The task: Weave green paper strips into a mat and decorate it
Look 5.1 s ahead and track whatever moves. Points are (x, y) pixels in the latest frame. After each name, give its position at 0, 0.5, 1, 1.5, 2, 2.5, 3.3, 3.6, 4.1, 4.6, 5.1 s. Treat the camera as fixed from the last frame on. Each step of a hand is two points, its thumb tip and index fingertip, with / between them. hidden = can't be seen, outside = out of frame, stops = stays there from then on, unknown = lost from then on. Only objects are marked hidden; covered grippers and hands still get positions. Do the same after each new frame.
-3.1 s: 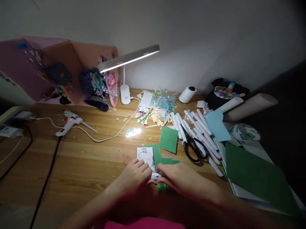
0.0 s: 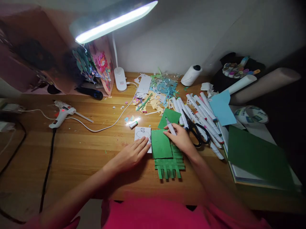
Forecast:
white marker with green end: (172, 129) (172, 126) (171, 126) (172, 125) (172, 124) (172, 124) (172, 124) (172, 124) (176, 133) (175, 142) (170, 138)
left hand: (142, 153)/(151, 144) (143, 151)/(153, 142) (145, 151)/(153, 144) (145, 151)/(153, 143) (154, 156)/(151, 136) (155, 154)/(153, 134) (154, 154)/(154, 134) (153, 148)/(153, 132) (153, 147)/(152, 129) stops
right hand: (164, 131)/(165, 129) (165, 128)/(165, 126) (165, 128)/(165, 125) (165, 127)/(165, 125) (165, 128)/(165, 125) (165, 127)/(165, 125) (164, 127)/(165, 124) (165, 127)/(165, 125) (174, 126)/(165, 119) (159, 132)/(156, 128) (156, 132)/(157, 130)

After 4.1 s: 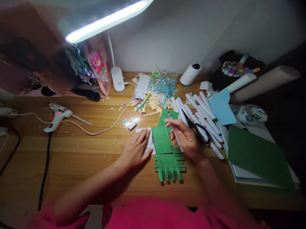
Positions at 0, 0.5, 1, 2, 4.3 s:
white marker with green end: (176, 135) (175, 144) (170, 140) (175, 139) hidden
right hand: (174, 128)/(165, 121) (159, 134)/(156, 130) (156, 133)/(157, 131) (159, 136)/(160, 137) unknown

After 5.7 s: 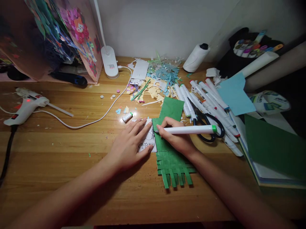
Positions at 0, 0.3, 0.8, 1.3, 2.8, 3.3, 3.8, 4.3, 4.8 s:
white marker with green end: (187, 130) (187, 130) (184, 135) (184, 133) (184, 126) (184, 125) (186, 125) (189, 128) (186, 134)
right hand: (156, 127)/(163, 133) (158, 133)/(166, 140) (157, 145)/(167, 149) (158, 142)/(167, 146) (157, 120)/(164, 121) (158, 119)/(164, 122) (159, 120)/(167, 126) (160, 132)/(170, 135) (161, 146)/(171, 146)

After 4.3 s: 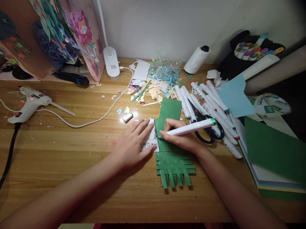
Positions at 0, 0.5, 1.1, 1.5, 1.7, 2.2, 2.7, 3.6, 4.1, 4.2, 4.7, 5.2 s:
white marker with green end: (188, 128) (186, 134) (188, 130) (190, 124) (195, 123) (187, 126) (188, 124) (188, 129) (186, 130) (189, 127) (199, 123) (191, 126)
white card with black drawings: (147, 135) (147, 136) (147, 135) (150, 135) (150, 135) (150, 135) (150, 135) (150, 135) (150, 136) (150, 136) (153, 135) (154, 135)
right hand: (159, 133)/(170, 135) (160, 146)/(170, 146) (160, 143)/(170, 143) (162, 132)/(171, 136) (165, 118)/(171, 125) (160, 118)/(166, 121) (162, 118)/(168, 124) (162, 139)/(172, 142) (163, 143)/(172, 144) (164, 141)/(173, 143) (168, 127)/(174, 131) (164, 119)/(168, 120)

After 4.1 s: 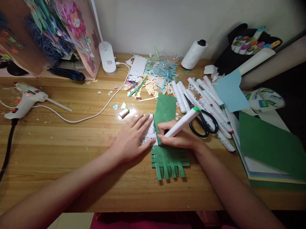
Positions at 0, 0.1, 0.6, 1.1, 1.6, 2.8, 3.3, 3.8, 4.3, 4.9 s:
white marker with green end: (180, 125) (182, 121) (192, 117) (185, 120) (186, 120) (188, 121) (184, 123) (191, 116) (199, 112) (188, 118)
right hand: (158, 137)/(167, 138) (159, 135)/(167, 137) (162, 121)/(168, 126) (159, 114)/(163, 115) (159, 114)/(164, 117) (161, 133)/(170, 134) (160, 138)/(170, 139) (164, 129)/(173, 132) (170, 110)/(175, 118) (162, 111)/(168, 115)

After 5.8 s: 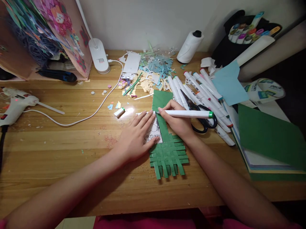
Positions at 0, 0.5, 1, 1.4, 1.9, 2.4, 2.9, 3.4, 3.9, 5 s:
white marker with green end: (186, 114) (190, 113) (186, 118) (183, 119) (200, 108) (195, 114) (191, 113) (189, 113) (192, 112) (181, 113)
right hand: (159, 109)/(166, 114) (160, 118)/(170, 120) (160, 133)/(171, 133) (161, 136)/(172, 135) (171, 104)/(177, 114) (167, 105)/(172, 108) (163, 108)/(170, 112) (162, 108)/(168, 112) (163, 110)/(172, 115) (164, 129)/(173, 130)

